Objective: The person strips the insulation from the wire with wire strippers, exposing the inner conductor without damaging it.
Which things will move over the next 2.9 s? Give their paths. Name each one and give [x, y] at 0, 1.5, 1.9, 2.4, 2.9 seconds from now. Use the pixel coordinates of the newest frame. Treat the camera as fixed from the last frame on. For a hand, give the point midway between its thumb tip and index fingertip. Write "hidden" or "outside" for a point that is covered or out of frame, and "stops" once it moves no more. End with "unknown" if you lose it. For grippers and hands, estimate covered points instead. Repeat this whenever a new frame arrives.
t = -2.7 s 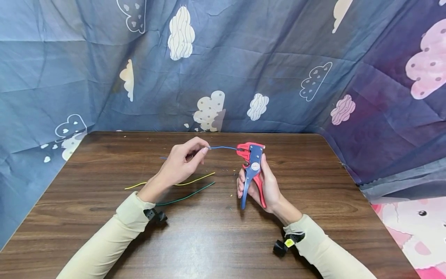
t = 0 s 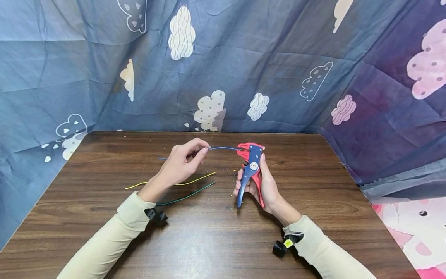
red and blue wire stripper: [252, 167] [254, 162] [259, 160] [260, 162] [264, 161]
blue wire: [212, 148] [194, 154] [191, 155] [190, 158] [189, 159]
left hand: [215, 150] [204, 155] [203, 156] [200, 158] [200, 160]

